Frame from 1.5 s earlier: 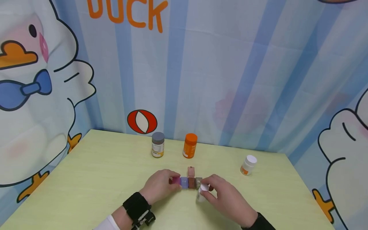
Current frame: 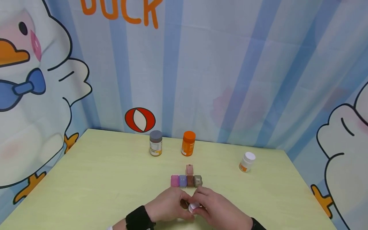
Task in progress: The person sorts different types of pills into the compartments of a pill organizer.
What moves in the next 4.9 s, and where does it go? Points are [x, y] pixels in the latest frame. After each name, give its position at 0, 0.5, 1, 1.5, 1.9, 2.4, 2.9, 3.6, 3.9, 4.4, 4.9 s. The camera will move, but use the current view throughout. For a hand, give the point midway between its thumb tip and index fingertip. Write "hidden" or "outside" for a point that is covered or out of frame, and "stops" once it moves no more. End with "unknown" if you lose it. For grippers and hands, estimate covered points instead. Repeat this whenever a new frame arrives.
small white bottle cap: [194, 206] [194, 205] [195, 204] [195, 204] [195, 204] [195, 204] [195, 204] [195, 204] [194, 205] [201, 197] [228, 185]
right hand: [190, 203] [191, 202] [191, 201] [191, 202] [191, 201] [192, 202] [191, 200] [191, 202] [190, 201] [196, 194] [223, 181]

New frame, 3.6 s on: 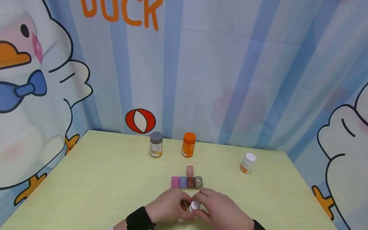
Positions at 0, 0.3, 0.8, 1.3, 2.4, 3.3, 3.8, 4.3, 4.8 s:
small white pill bottle: [194, 210] [194, 211] [194, 210] [194, 210] [195, 209] [194, 210] [208, 178] [201, 180] [198, 182]
small white bottle cap: [195, 205] [195, 207] [201, 198] [228, 186] [233, 190] stops
left hand: [193, 206] [194, 206] [194, 207] [194, 206] [194, 206] [181, 177] stops
right hand: [191, 203] [190, 203] [197, 195] [223, 182] [227, 187] [194, 205] [204, 176] [199, 176] [195, 178]

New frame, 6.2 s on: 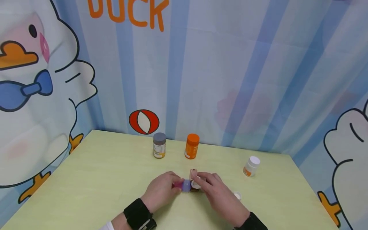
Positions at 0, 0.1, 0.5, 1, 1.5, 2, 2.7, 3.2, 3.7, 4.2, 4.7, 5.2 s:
small white pill bottle: [198, 184] [198, 184] [198, 185] [198, 185] [199, 183] [198, 185] [207, 186] [195, 213] stops
small white bottle cap: [237, 196] [237, 196] [237, 196] [237, 196] [237, 196] [237, 196] [237, 196] [237, 196] [236, 196] [235, 195] [202, 205] [195, 209]
left hand: [183, 181] [182, 181] [183, 182] [183, 182] [182, 181] [183, 182] [183, 182] [182, 181] [186, 179] [197, 208] stops
right hand: [196, 178] [197, 179] [198, 183] [197, 182] [199, 183] [195, 181] [206, 183] [194, 207] [216, 188] [228, 191] [199, 201] [192, 206]

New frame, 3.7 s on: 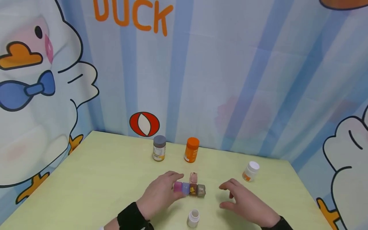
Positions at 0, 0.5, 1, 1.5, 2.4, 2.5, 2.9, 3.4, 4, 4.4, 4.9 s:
small white bottle cap: [235, 200] [234, 200] [202, 209] [195, 213] stops
left hand: [185, 183] [196, 213] stops
right hand: [216, 192] [228, 196] [199, 205] [191, 209] stops

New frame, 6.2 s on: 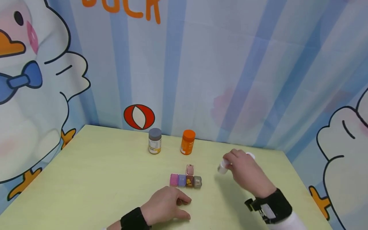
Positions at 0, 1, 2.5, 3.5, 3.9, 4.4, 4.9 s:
small white pill bottle: [224, 167] hidden [233, 163] stops
small white bottle cap: [226, 162] hidden [235, 159] stops
left hand: [191, 203] [190, 197] [175, 174] stops
right hand: [223, 162] [216, 157] [187, 175] [186, 172] [180, 177] stops

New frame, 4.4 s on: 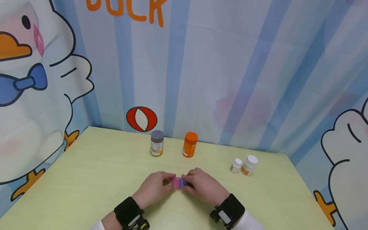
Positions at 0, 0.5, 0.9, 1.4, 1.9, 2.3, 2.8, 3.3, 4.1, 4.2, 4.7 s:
orange pill bottle: [190, 144] [190, 144] [190, 144] [190, 144] [190, 144] [190, 144] [190, 144] [190, 144] [188, 145] [189, 145] [200, 150]

